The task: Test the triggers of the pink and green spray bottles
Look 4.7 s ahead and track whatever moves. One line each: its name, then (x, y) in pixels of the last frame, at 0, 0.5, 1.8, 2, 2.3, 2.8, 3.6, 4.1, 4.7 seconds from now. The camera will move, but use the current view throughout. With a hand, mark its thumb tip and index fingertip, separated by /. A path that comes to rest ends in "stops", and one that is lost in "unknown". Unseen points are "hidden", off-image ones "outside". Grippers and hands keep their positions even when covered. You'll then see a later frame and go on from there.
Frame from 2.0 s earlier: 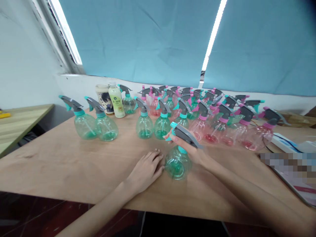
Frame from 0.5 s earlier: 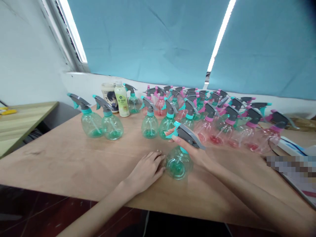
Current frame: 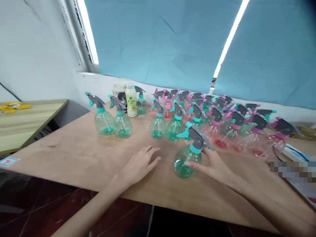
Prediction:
green spray bottle: (188, 159) (150, 146) (141, 125) stops
left hand: (158, 157)/(160, 150) (134, 153)/(136, 153) (227, 100)/(227, 107) (237, 100)/(237, 108) (234, 102)/(234, 109) (219, 106)/(221, 113) (186, 105)/(194, 108) (185, 108)/(188, 113) (157, 108)/(162, 108)
right hand: (187, 162)/(187, 147) (144, 148)/(149, 134) unknown

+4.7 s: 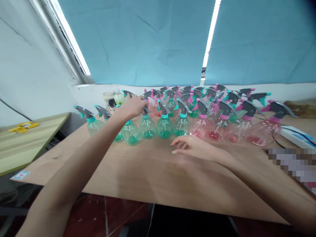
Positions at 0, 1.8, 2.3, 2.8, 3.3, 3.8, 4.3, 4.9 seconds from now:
green spray bottle: (147, 126) (181, 152) (191, 150) (214, 148) (214, 144) (209, 140) stops
left hand: (142, 111)/(147, 111) (135, 134)/(120, 130) (151, 145)/(147, 140) (192, 152)/(193, 153) (190, 152)/(193, 151) (190, 153)/(192, 148) stops
right hand: (174, 152)/(172, 147) (172, 140)/(172, 125) (183, 136)/(177, 124) (207, 134)/(200, 127) (206, 127)/(206, 131) (203, 126)/(199, 123) (202, 127)/(199, 123) (203, 127)/(199, 126)

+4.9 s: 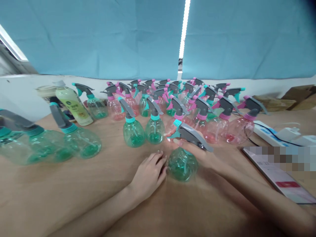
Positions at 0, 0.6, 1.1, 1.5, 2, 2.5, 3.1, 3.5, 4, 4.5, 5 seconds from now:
right hand: (175, 140)/(171, 138) (178, 138)/(181, 147) (175, 138)/(171, 134) (175, 139)/(171, 134) (175, 139)/(171, 133) (175, 139)/(172, 139) (176, 138)/(178, 144) (175, 140)/(171, 135) (175, 140)/(170, 132) (176, 140)/(174, 139) (178, 139)/(187, 144)

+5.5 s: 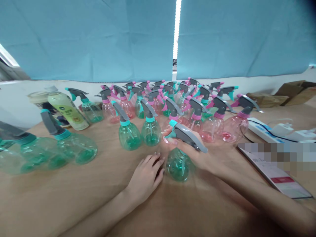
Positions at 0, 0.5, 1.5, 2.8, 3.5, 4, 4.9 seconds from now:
green spray bottle: (180, 163) (180, 163) (173, 166) (104, 140) stops
green spray bottle: (129, 134) (129, 134) (129, 134) (128, 136) (157, 179) (191, 167) (184, 158)
left hand: (162, 169)/(165, 162) (162, 167)/(165, 162) (179, 176)/(168, 152) (102, 150)/(92, 139) (162, 201)/(149, 160) (204, 188)/(189, 152) (165, 166)/(166, 155)
right hand: (171, 141)/(168, 134) (170, 142)/(170, 140) (160, 145)/(158, 137) (116, 119)/(119, 105) (139, 173)/(140, 141) (182, 155)/(183, 145) (176, 134)/(184, 139)

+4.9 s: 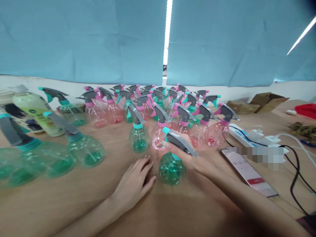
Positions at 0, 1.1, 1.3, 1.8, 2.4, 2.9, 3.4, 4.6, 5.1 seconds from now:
right hand: (164, 145)/(172, 150) (162, 147)/(159, 141) (161, 147)/(160, 142) (164, 145)/(171, 152) (163, 147)/(160, 143) (163, 148)/(162, 145) (164, 149)/(175, 152) (164, 149)/(161, 143) (164, 149)/(160, 144)

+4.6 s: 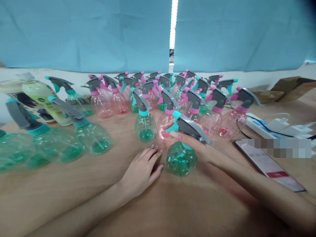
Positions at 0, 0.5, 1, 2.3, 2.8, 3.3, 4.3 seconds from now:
green spray bottle: (182, 157) (182, 157) (183, 158) (182, 160) (183, 160) (183, 161) (161, 162)
left hand: (161, 165)/(162, 153) (161, 165)/(163, 153) (161, 165)/(163, 154) (162, 165)/(162, 154) (161, 165)/(161, 154) (161, 166)/(161, 153) (150, 172)/(154, 159)
right hand: (172, 135)/(167, 129) (171, 134)/(167, 130) (175, 135)/(186, 140) (171, 138)/(169, 134) (172, 136)/(179, 139) (171, 138)/(171, 137) (160, 168)/(158, 139)

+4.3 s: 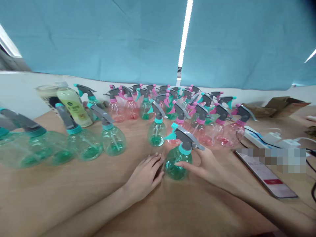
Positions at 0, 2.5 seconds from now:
green spray bottle: (179, 161) (136, 136)
right hand: (179, 165)/(177, 141) (159, 117)/(162, 110)

